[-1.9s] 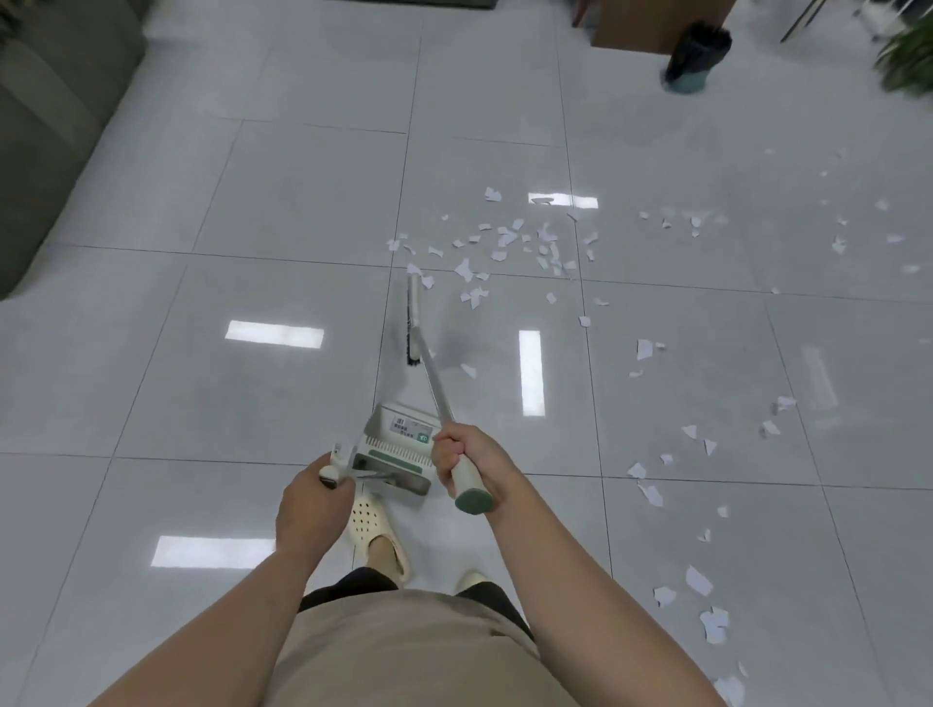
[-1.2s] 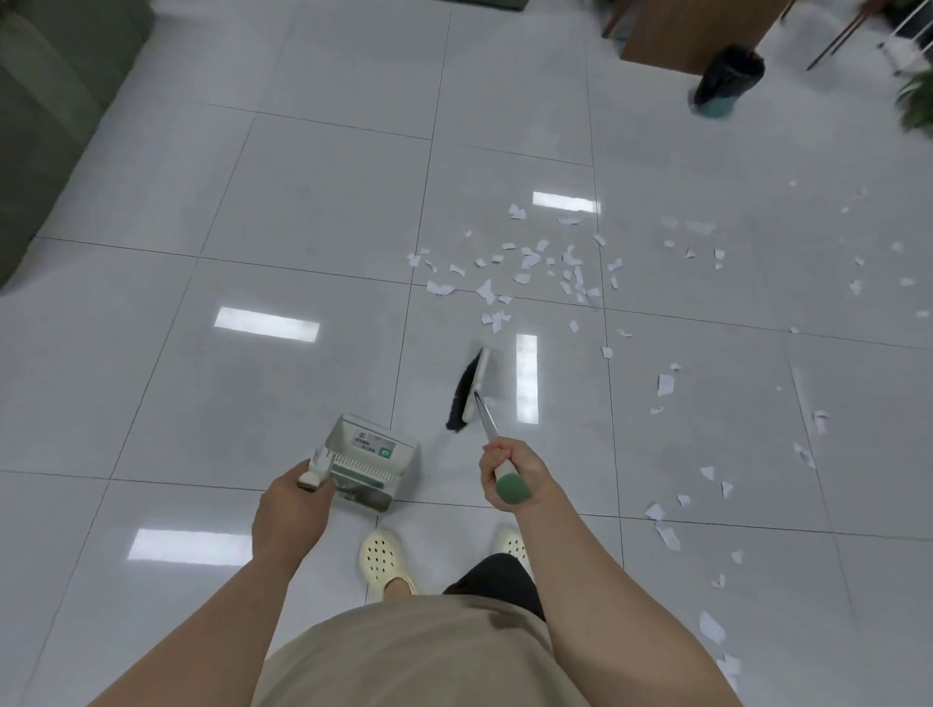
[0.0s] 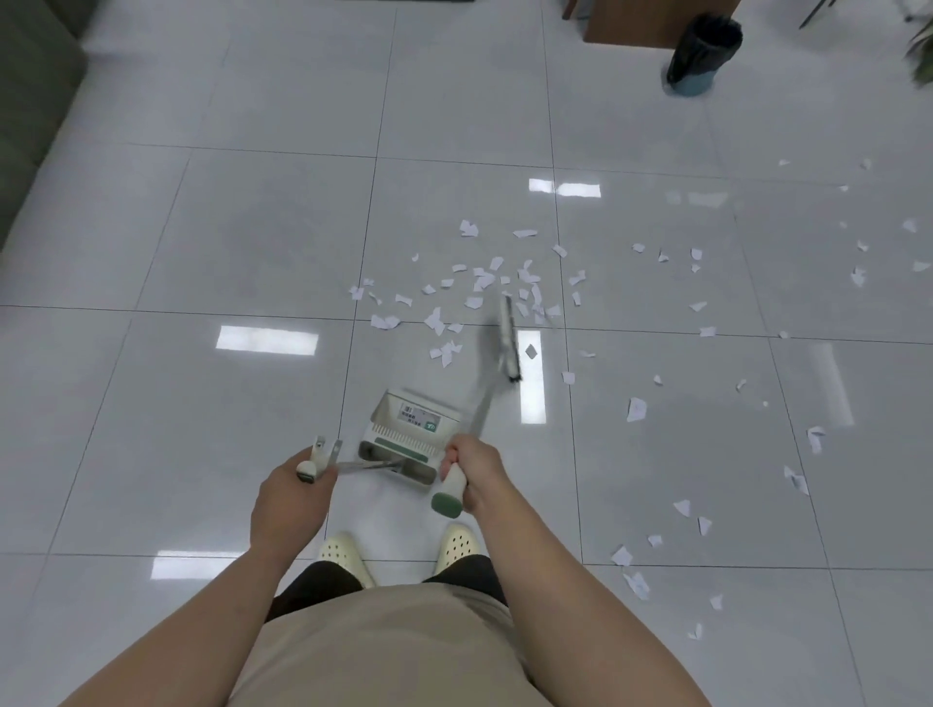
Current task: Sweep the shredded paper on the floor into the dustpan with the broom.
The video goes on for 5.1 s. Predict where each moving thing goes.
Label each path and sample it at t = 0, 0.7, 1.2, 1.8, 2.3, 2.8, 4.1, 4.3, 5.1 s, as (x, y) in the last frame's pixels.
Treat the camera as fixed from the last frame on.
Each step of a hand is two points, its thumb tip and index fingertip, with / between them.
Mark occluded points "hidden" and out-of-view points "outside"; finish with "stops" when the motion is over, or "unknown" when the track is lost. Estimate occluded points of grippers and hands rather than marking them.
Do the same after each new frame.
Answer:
broom with green-tipped handle: (493, 382) (303, 298) (439, 273) (606, 266) (420, 191) (254, 179) (617, 119) (561, 94) (454, 34)
white long-handled dustpan: (407, 437) (281, 352) (334, 313) (452, 277) (393, 254) (254, 237) (495, 133) (496, 123) (400, 84)
shredded white paper scraps: (488, 286) (488, 286) (460, 207) (684, 224) (719, 317) stops
left hand: (332, 460)/(333, 473) (243, 359)/(243, 351) (292, 319)/(295, 320) (383, 280)/(383, 296) (346, 270)/(348, 286) (221, 249)/(223, 257) (436, 125)/(429, 147) (443, 123)/(445, 132) (374, 90)/(374, 94)
right hand: (449, 457)/(443, 449) (326, 324)/(335, 322) (433, 311)/(447, 308) (524, 300)/(524, 300) (409, 257)/(408, 248) (269, 213)/(281, 205) (561, 145)/(568, 133) (529, 130)/(534, 120) (449, 61)/(457, 48)

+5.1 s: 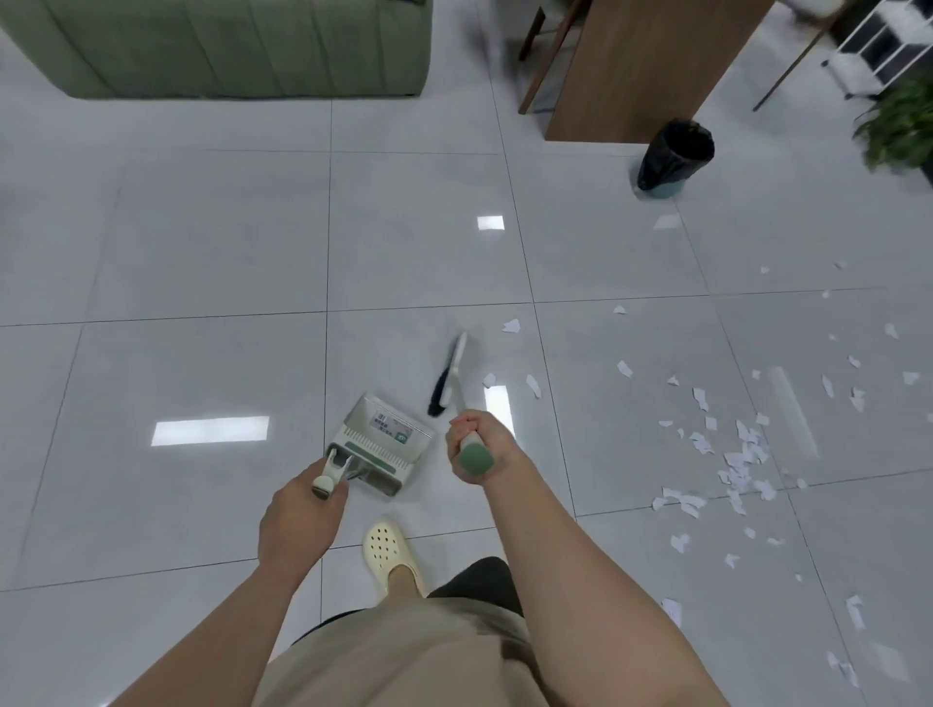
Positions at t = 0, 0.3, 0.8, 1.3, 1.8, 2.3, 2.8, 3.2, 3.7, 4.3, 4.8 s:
broom with green-tipped handle: (456, 391) (556, 393) (724, 398) (635, 292) (610, 276) (695, 230) (611, 143) (626, 113) (798, 191) (850, 160) (848, 180)
white long-handled dustpan: (379, 443) (400, 418) (511, 369) (561, 337) (554, 322) (554, 288) (567, 182) (580, 151) (679, 129) (774, 166) (785, 150)
left hand: (341, 476)/(340, 466) (349, 445)/(351, 439) (460, 380)/(453, 367) (519, 348)/(509, 347) (508, 328)/(504, 340) (511, 290)/(501, 293) (540, 196)/(534, 203) (550, 145)/(547, 149) (652, 117)/(642, 125) (738, 140)/(736, 140) (769, 116)/(765, 114)
right hand: (453, 425)/(466, 425) (554, 423)/(558, 414) (663, 418)/(672, 410) (599, 329)/(609, 323) (617, 304)/(626, 299) (613, 230)/(621, 221) (591, 181)/(605, 179) (608, 142)/(621, 141) (730, 183)/(729, 182) (804, 172)/(816, 167) (823, 193)/(833, 190)

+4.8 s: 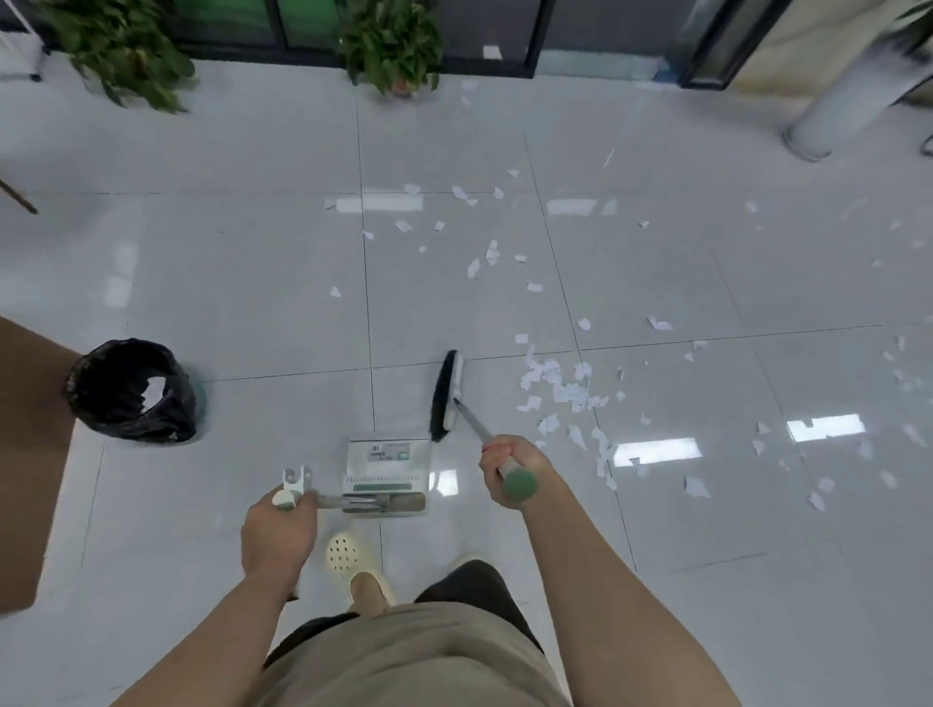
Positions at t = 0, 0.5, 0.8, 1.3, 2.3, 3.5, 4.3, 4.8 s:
broom with green-tipped handle: (466, 413) (411, 314) (273, 257) (292, 176) (243, 2) (496, 8) outside outside
white long-handled dustpan: (386, 477) (275, 388) (238, 333) (243, 232) (213, 69) (368, 22) outside outside
left hand: (311, 493)/(312, 508) (234, 413)/(235, 422) (194, 363)/(196, 373) (210, 256)/(211, 262) (194, 76)/(199, 79) (327, 9)/(327, 14) outside outside
right hand: (486, 455)/(495, 452) (372, 390)/(374, 381) (281, 316)/(290, 307) (299, 212)/(304, 200) (236, 41)/(246, 28) (442, 29)/(445, 15) outside (452, 4)/outside

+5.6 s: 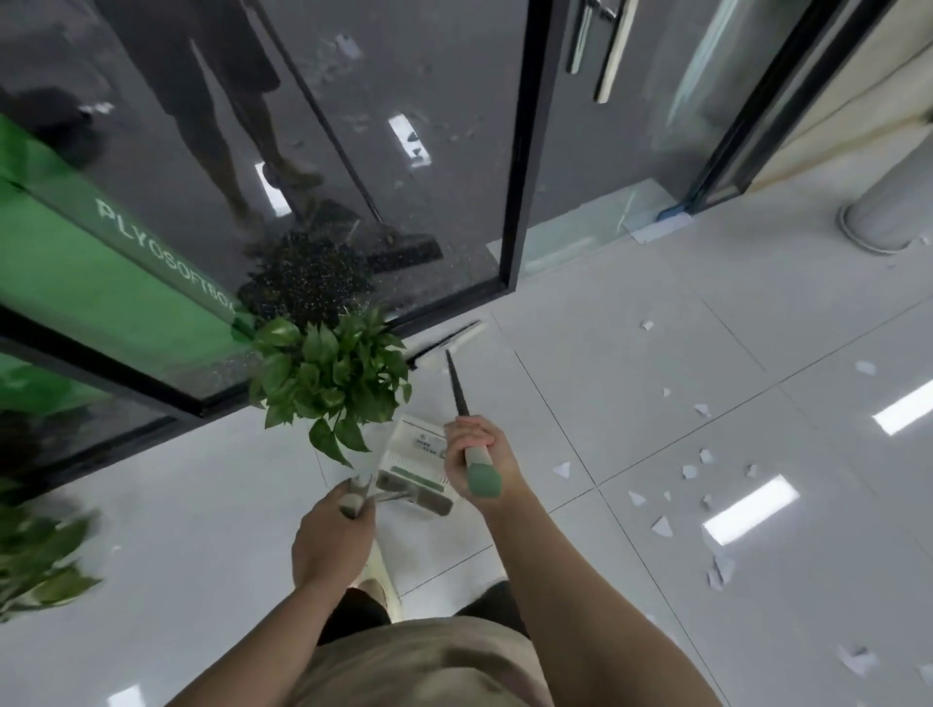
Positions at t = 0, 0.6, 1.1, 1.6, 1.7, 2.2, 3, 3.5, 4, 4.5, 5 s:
broom with green-tipped handle: (491, 445) (446, 320) (552, 320) (636, 359) (692, 379) (795, 460) (662, 305) (812, 404) outside (768, 592) (843, 502)
white long-handled dustpan: (415, 466) (389, 361) (430, 356) (528, 328) (545, 329) (633, 322) (661, 256) (656, 274) (702, 454) (705, 468) (739, 380)
left hand: (370, 496)/(367, 483) (350, 368)/(358, 349) (407, 333)/(407, 338) (502, 319)/(498, 324) (517, 315)/(515, 320) (606, 309)/(604, 311) (627, 228)/(625, 232) (636, 258)/(631, 261) (680, 398)/(668, 396) (704, 405)/(683, 402) (720, 354)/(717, 359)

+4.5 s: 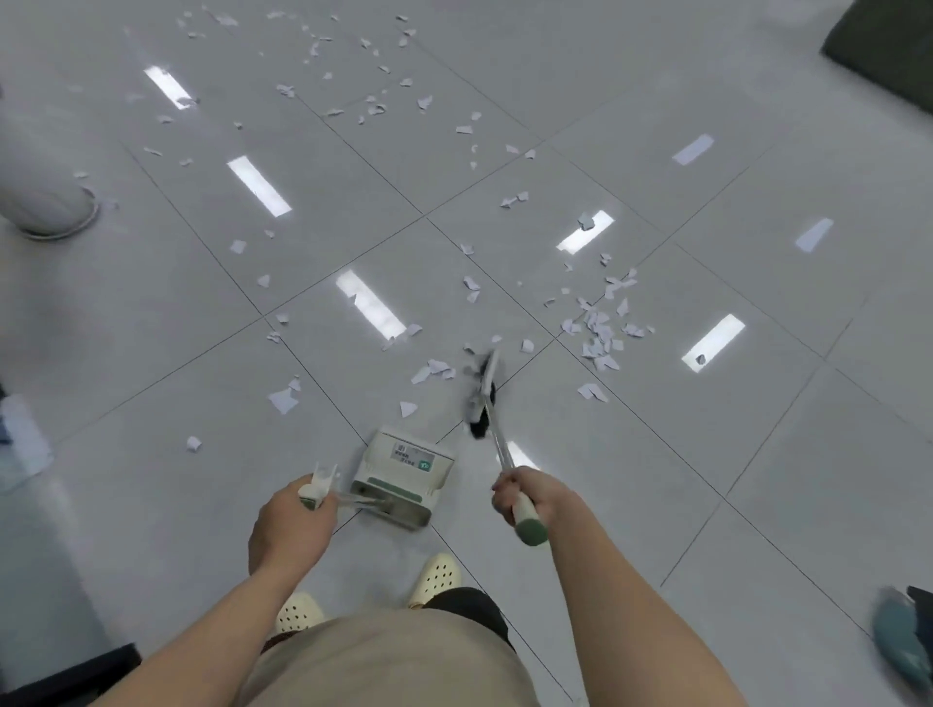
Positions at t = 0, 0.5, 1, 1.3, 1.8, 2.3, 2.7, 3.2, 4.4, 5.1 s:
broom with green-tipped handle: (494, 426) (417, 387) (291, 400) (259, 319) (269, 178) (136, 294) (228, 265) (95, 216) (90, 124) outside
white long-handled dustpan: (399, 478) (293, 442) (232, 401) (185, 383) (152, 338) (140, 401) (130, 412) (70, 391) (26, 312) outside
left hand: (331, 486)/(329, 509) (261, 465)/(267, 467) (187, 402)/(190, 404) (127, 397)/(132, 402) (125, 380)/(130, 383) (122, 442)/(127, 452) (105, 447)/(103, 459) (23, 446)/(31, 453) outside outside
right hand: (497, 498)/(511, 486) (396, 452)/(420, 443) (261, 414)/(284, 412) (254, 321)/(271, 316) (259, 247)/(265, 235) (214, 323)/(214, 309) (264, 283)/(263, 273) (126, 288)/(119, 281) (74, 185)/(61, 177) outside

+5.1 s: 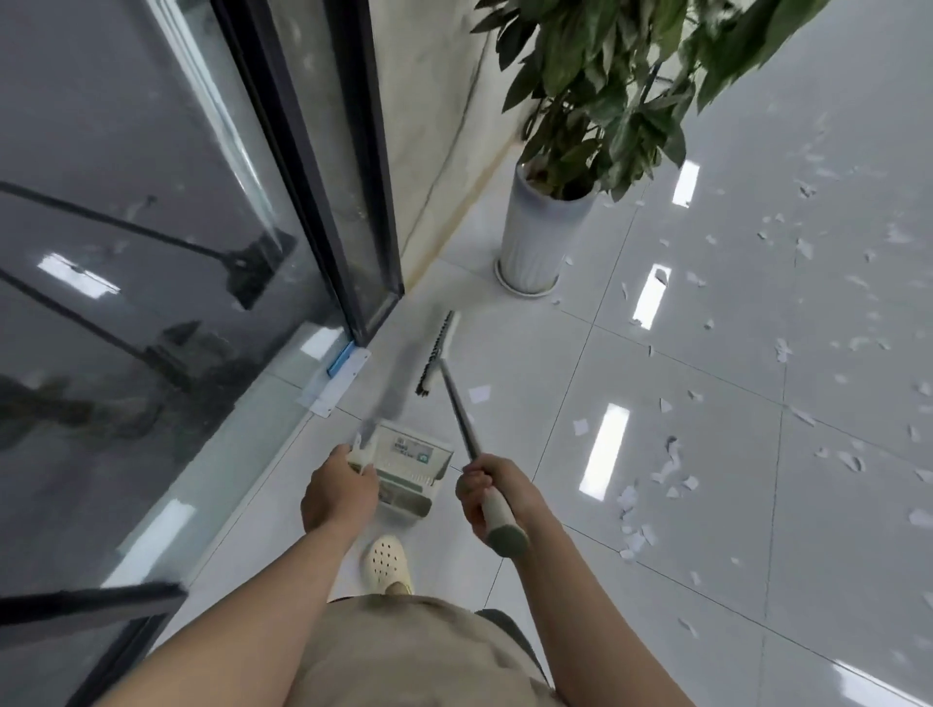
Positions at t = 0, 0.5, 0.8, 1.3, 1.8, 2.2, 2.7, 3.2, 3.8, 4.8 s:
broom with green-tipped handle: (458, 408) (501, 408) (614, 485) (874, 661) (735, 581) (753, 379) (818, 520) outside outside outside
white long-handled dustpan: (405, 469) (385, 438) (481, 425) (663, 486) (688, 462) (664, 360) (716, 398) (725, 563) (719, 640) (797, 693)
left hand: (369, 465)/(359, 463) (359, 438)/(352, 436) (450, 425)/(447, 432) (626, 446)/(616, 449) (655, 407)/(649, 412) (631, 334)/(632, 331) (687, 384)/(689, 388) (721, 521)/(715, 523) (713, 593)/(698, 585) (785, 646)/(786, 652)
right hand: (464, 475)/(475, 473) (506, 418)/(512, 417) unknown

